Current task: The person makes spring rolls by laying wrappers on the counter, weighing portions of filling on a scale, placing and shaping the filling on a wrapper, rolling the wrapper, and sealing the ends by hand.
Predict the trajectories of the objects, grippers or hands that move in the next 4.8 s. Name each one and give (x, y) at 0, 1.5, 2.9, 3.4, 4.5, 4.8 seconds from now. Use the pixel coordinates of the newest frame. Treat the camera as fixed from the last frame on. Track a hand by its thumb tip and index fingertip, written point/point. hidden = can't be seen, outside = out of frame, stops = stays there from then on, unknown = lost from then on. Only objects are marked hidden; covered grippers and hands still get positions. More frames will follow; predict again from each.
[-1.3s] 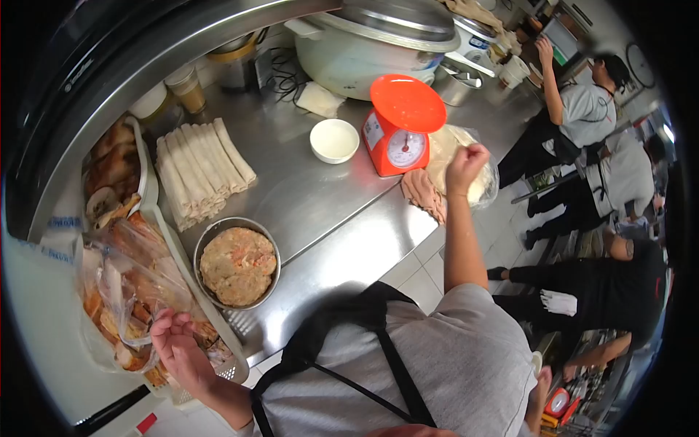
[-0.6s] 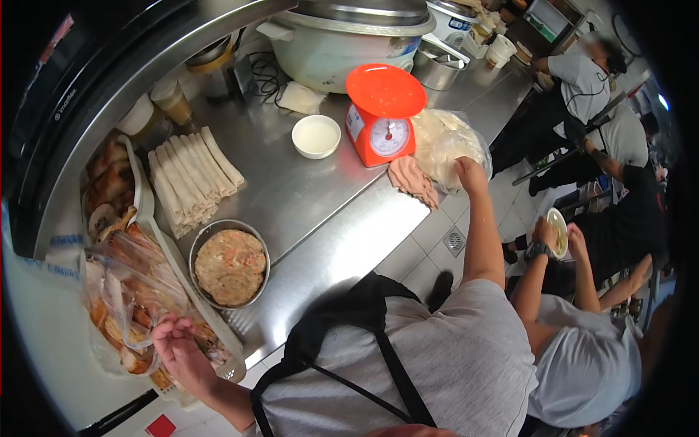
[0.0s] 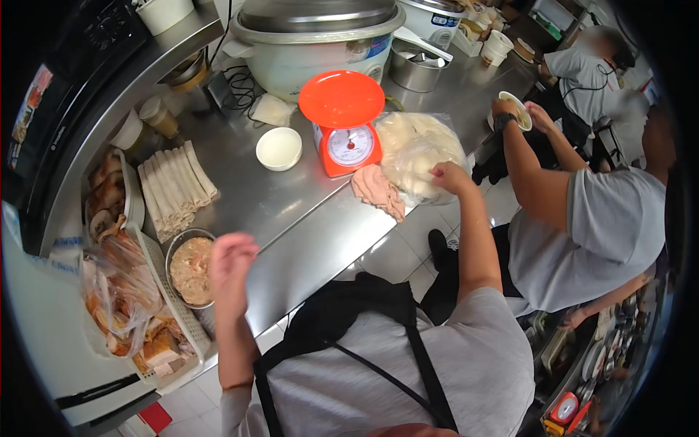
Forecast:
round white spring roll wrapper: (421, 158) (302, 210) (290, 239) (291, 257) stops
left hand: (246, 252)/(243, 238) (264, 264)/(265, 254) (282, 292)/(282, 284) (282, 318)/(275, 307) (218, 292)/(222, 277) (217, 293)/(221, 280)
right hand: (433, 181)/(436, 178) (330, 251)/(330, 245) (341, 245)/(332, 247) (339, 270)/(326, 264) (186, 281)/(176, 274) (203, 282)/(185, 273)

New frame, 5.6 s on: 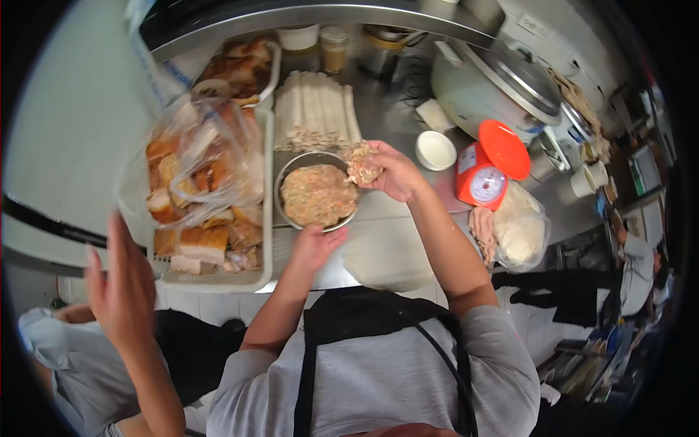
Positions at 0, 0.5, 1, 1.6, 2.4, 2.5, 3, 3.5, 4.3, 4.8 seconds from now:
portion of minced meat filling: (362, 164) (511, 142) (502, 149) (503, 155) stops
left hand: (322, 225)/(332, 215) (313, 227)/(325, 218) (314, 217)/(328, 216) (489, 163)/(485, 164) (465, 188)/(461, 187) (432, 206)/(433, 205) (334, 232)/(343, 230) (328, 223)/(340, 225) (346, 222)/(355, 223) (351, 228)/(359, 228)
right hand: (367, 159)/(358, 146) (509, 148)/(518, 129) (500, 155)/(504, 139) (535, 168)/(534, 156) (494, 162)/(492, 152) (448, 179)/(444, 172) (336, 199)/(334, 195) (367, 170)/(364, 169) (511, 148)/(507, 148) (518, 151)/(515, 141)

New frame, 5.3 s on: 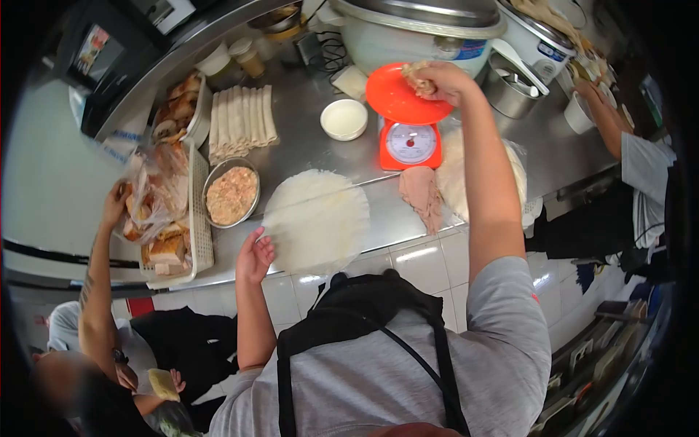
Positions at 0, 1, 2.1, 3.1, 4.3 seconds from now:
portion of minced meat filling: (418, 79) (309, 227) (306, 224) (322, 221) (327, 220)
left hand: (253, 232)/(262, 228) (303, 242)/(300, 217) (298, 237)/(296, 216) (314, 228)/(313, 216) (319, 228)/(318, 216)
right hand: (413, 73)/(408, 73) (308, 237)/(306, 216) (308, 235)/(304, 218) (324, 232)/(320, 213) (327, 226)/(325, 214)

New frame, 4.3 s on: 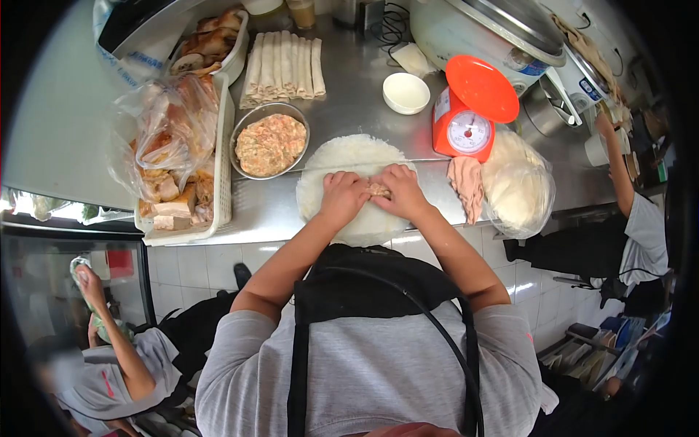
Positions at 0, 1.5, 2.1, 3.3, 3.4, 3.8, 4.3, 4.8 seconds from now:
portion of minced meat filling: (374, 190) (372, 190) (371, 189) (370, 188) (368, 189) (357, 191) stops
left hand: (366, 197)/(368, 184) (380, 198)/(381, 183) (396, 193)/(398, 181) (360, 198)/(359, 184) (356, 199)/(353, 185) (348, 200)/(347, 186) (335, 196)/(335, 180) (331, 198)/(335, 187)
right hand: (375, 196)/(375, 184) (388, 199)/(386, 183) (404, 196)/(403, 185) (406, 197)/(403, 180) (401, 198)/(399, 176) (358, 199)/(354, 187) (343, 198)/(343, 185) (338, 199)/(339, 190)

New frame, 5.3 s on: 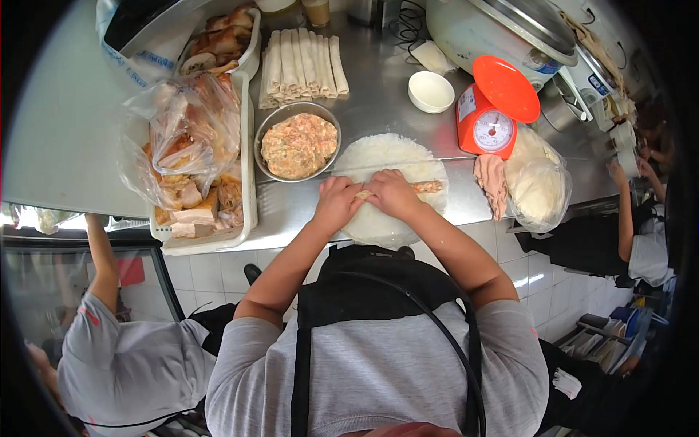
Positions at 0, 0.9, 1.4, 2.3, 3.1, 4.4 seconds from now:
portion of minced meat filling: (388, 190) (388, 191) (387, 192) (389, 191) (396, 190) (398, 205)
left hand: (360, 204)/(361, 186) (348, 208)/(349, 189) (341, 205)/(343, 191) (345, 204)/(342, 189) (364, 202)/(359, 188) (366, 235)/(367, 230)
right hand: (369, 202)/(365, 189) (363, 201)/(359, 189) (355, 200)/(356, 191) (351, 202)/(353, 193) (431, 193)/(429, 182) (437, 228)/(434, 222)

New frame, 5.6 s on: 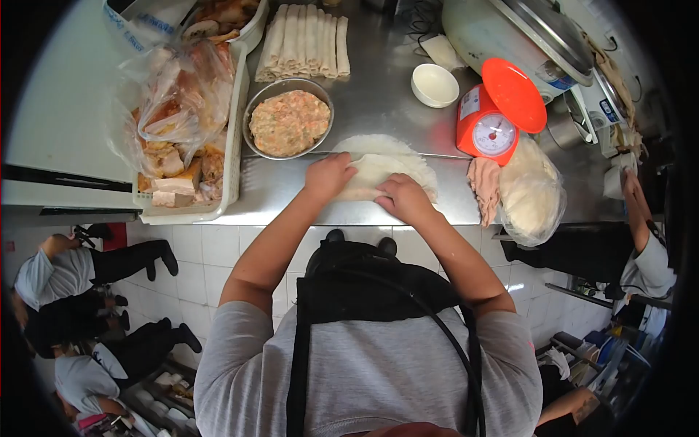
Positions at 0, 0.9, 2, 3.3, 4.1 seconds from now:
left hand: (353, 171)/(345, 165) (361, 157)/(347, 158) (371, 160)/(346, 162) (394, 160)/(383, 144) (376, 195)/(379, 177)
right hand: (379, 203)/(380, 192) (352, 207)/(354, 193) (324, 212)/(329, 196) (412, 207)/(414, 195) (399, 208)/(401, 197)

